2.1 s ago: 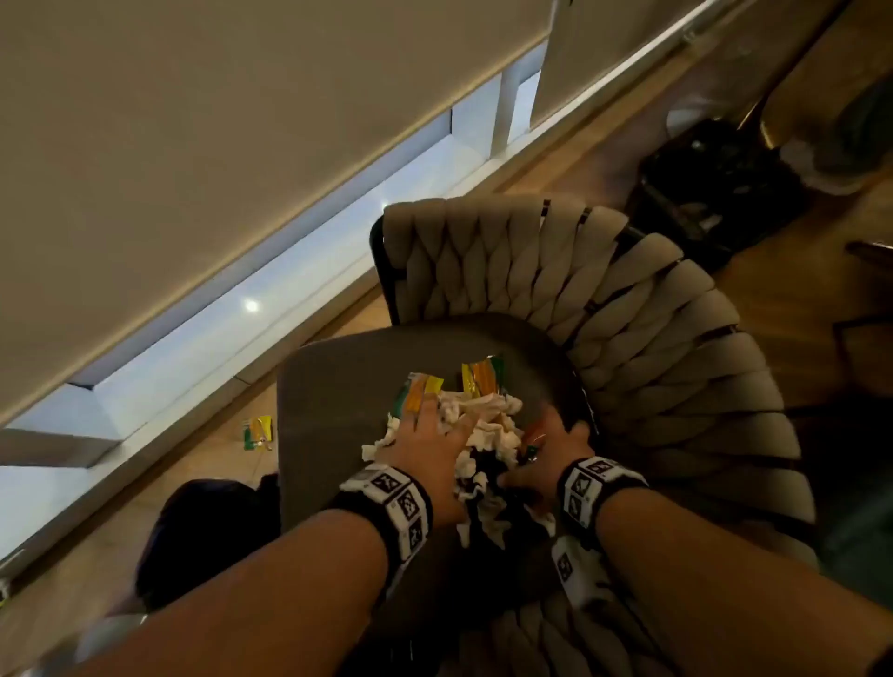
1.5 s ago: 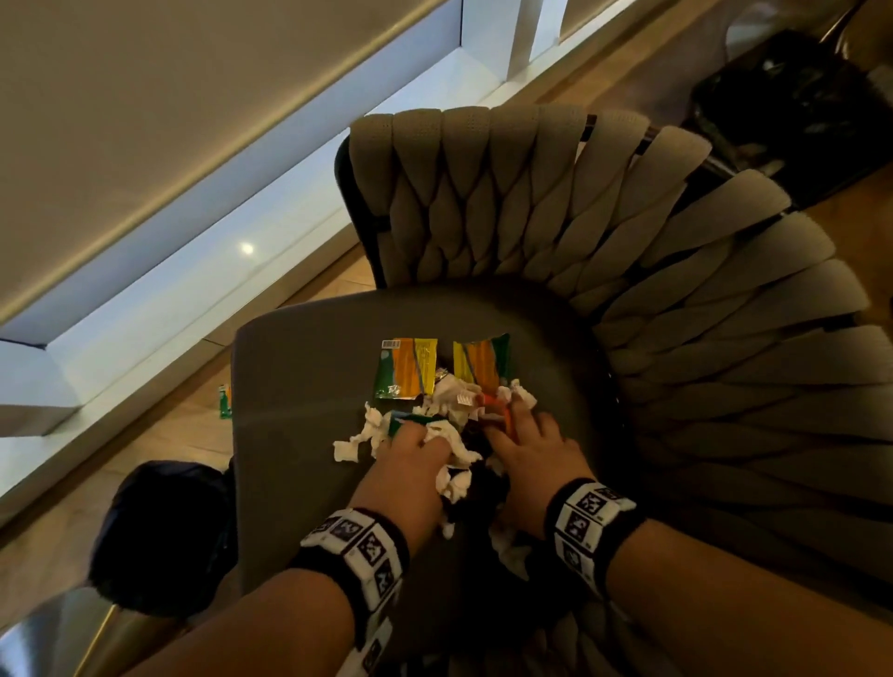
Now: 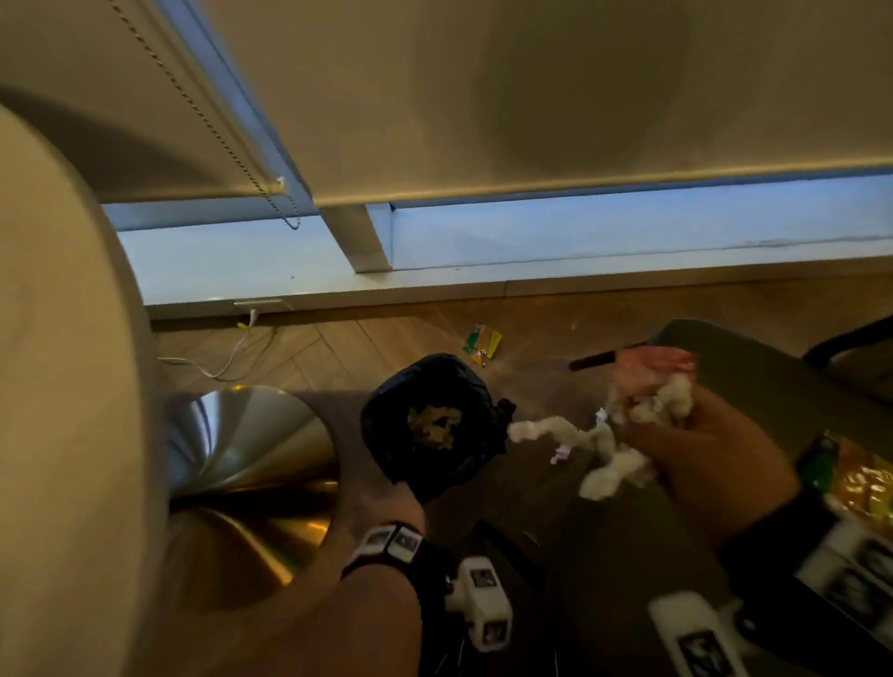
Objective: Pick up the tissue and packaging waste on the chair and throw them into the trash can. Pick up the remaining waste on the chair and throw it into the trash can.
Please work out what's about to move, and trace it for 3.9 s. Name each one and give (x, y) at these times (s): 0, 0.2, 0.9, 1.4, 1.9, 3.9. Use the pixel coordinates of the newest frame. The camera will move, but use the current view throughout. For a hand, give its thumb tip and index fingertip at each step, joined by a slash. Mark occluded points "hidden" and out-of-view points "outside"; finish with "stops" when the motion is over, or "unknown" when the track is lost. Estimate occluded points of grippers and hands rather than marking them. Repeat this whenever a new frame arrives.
crumpled tissues with red wrapper: hidden (493, 392) (445, 430) (445, 430) (445, 430) hidden
yellow, orange and green snack wrapper: outside outside outside outside outside (453, 416)
clump of crumpled white tissues: (831, 525) (831, 525) (831, 525) (844, 536) (858, 549) (424, 410)

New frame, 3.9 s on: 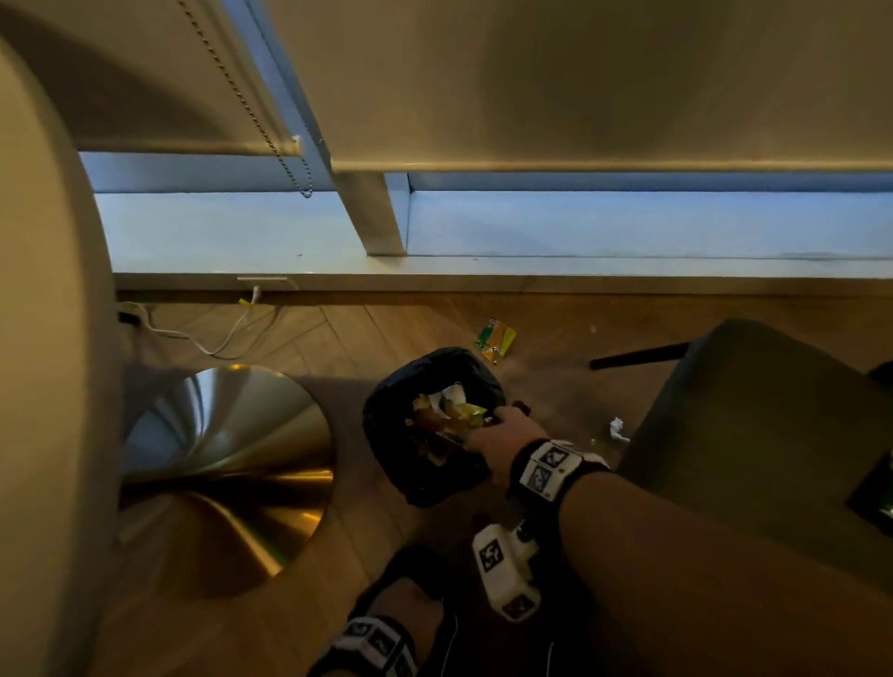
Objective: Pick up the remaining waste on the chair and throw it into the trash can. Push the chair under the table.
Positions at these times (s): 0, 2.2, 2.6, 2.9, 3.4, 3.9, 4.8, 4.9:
woven-back padded chair: (767, 447) (767, 447) (767, 447) (767, 447) (767, 447) (767, 447) outside outside
green, orange and yellow snack wrapper: (875, 496) (495, 444) (516, 469) hidden hidden hidden hidden hidden
yellow, orange and green snack wrapper: (463, 416) (444, 415) (444, 415) (444, 415) (444, 415) hidden hidden hidden
small tissue wad with wrapper scrap: hidden (854, 653) (592, 502) (512, 469) hidden hidden hidden hidden
left hand: (430, 609)/(419, 612) (429, 409)/(404, 398) (389, 416)/(380, 421) (402, 459)/(409, 461) (476, 506)/(464, 513) outside unknown
right hand: (461, 438)/(481, 420) (809, 647)/(811, 647) (562, 501)/(572, 504) (497, 423)/(500, 441) (792, 541)/(772, 546) outside unknown

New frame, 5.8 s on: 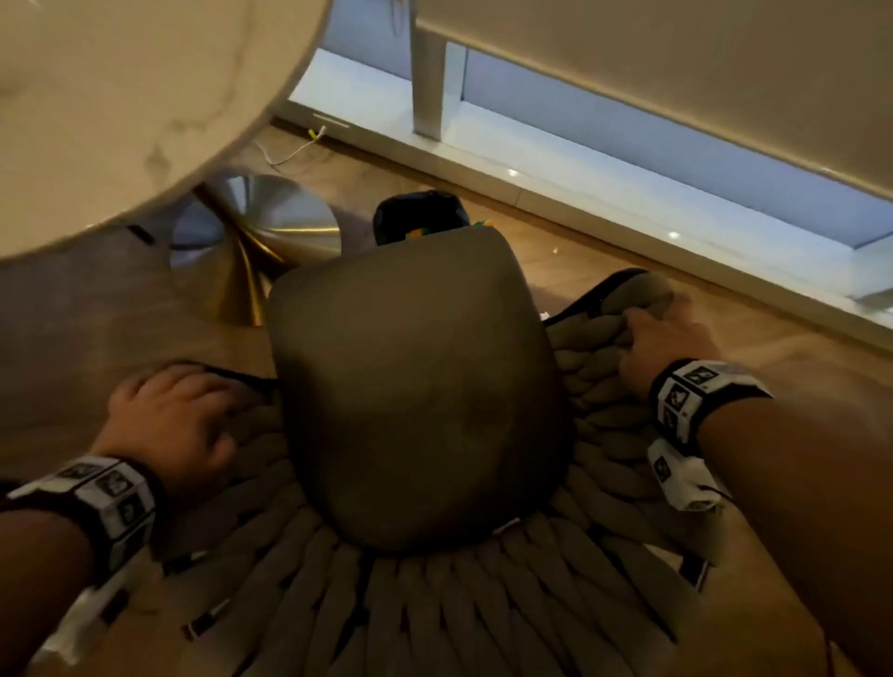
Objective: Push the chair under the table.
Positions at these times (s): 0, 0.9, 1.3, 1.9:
woven-back padded chair: (426, 454) (325, 581) (274, 481) (242, 378)
left hand: (227, 447)/(233, 424) outside/(41, 634) (0, 576)/outside outside
right hand: (623, 351)/(627, 325) (489, 397)/(488, 352) (416, 281)/(408, 256) (378, 199)/(374, 181)

